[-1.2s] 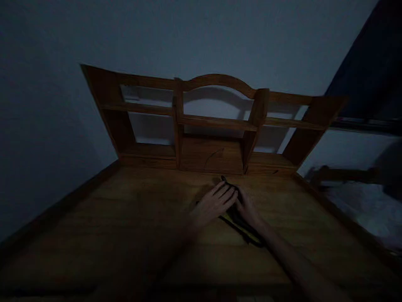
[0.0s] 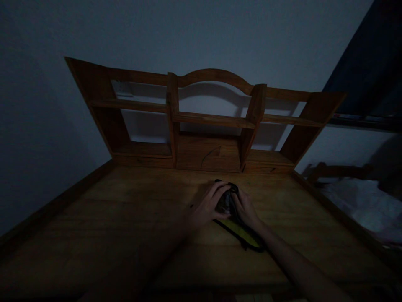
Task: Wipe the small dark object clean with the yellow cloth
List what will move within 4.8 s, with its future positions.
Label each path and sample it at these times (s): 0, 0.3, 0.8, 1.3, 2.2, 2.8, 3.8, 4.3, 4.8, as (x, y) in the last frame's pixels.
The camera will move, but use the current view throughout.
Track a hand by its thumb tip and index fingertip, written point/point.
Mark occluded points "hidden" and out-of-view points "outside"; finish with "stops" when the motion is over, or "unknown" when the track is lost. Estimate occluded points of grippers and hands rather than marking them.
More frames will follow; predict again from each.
small dark glass cup: (224, 202) (221, 200) (218, 197) (220, 201) (219, 201) (218, 198) (216, 196) (214, 195) (212, 191)
yellow and grey cloth: (241, 224) (239, 224) (239, 225) (238, 226) (236, 225) (232, 222) (231, 220) (230, 218) hidden
left hand: (231, 216)/(232, 188) (225, 212)/(228, 186) (223, 209)/(224, 184) (227, 214)/(227, 188) (226, 214)/(227, 187) (221, 206)/(225, 185) (219, 207)/(222, 183) (216, 203)/(220, 181) (214, 199)/(215, 178)
right hand: (232, 193)/(228, 186) (229, 192)/(229, 187) (225, 200)/(224, 185) (227, 198)/(222, 187) (229, 196)/(224, 187) (227, 196)/(225, 182) stops

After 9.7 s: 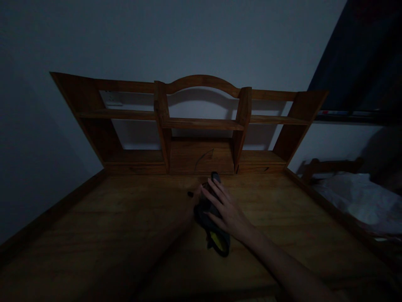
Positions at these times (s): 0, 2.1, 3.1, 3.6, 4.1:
yellow and grey cloth: (215, 224) (215, 226) (218, 224) (222, 220) (222, 221)
right hand: (210, 212)/(206, 189) (211, 208)/(215, 184) (223, 194)/(219, 189) (214, 211)/(208, 193) (213, 213)/(208, 200)

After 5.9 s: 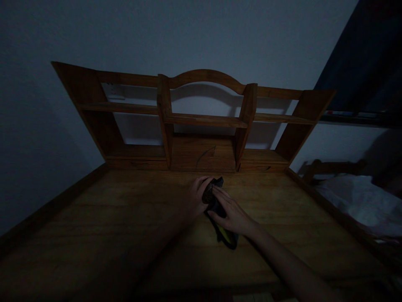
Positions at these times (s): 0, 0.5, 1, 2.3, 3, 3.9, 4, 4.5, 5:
right hand: (211, 214)/(210, 191) (211, 215)/(210, 191) (211, 217)/(210, 191) (214, 215)/(214, 189) (215, 208)/(214, 194) (216, 205)/(214, 198) (216, 205)/(213, 197) (216, 204)/(214, 198) (217, 205)/(217, 187)

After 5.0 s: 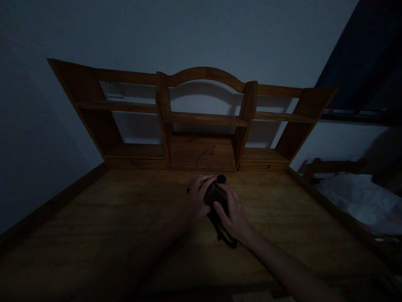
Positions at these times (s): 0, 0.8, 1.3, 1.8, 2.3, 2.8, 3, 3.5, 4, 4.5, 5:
left hand: (213, 198)/(216, 179) (214, 200)/(215, 180) (211, 198)/(215, 179) (214, 199)/(214, 179) (211, 197)/(212, 179) (212, 204)/(211, 181) (217, 209)/(215, 184) (215, 204)/(214, 184) (215, 209)/(212, 183) (215, 205)/(213, 183) (213, 200)/(214, 181)
right hand: (217, 204)/(217, 186) (217, 201)/(218, 184) (213, 210)/(216, 189) (217, 202)/(219, 193) (214, 204)/(217, 196) unknown

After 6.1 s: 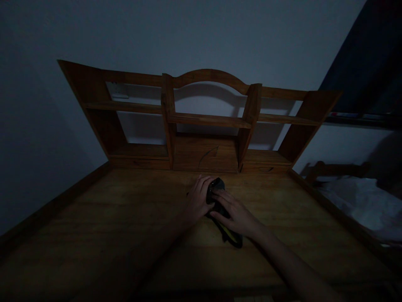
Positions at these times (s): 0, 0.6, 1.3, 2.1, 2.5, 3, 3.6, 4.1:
right hand: (215, 216)/(212, 197) (215, 217)/(214, 194) (215, 217)/(213, 197) (213, 217)/(213, 197) (214, 216)/(212, 196) (217, 221)/(213, 195) (225, 213)/(215, 196) (222, 213)/(216, 190)

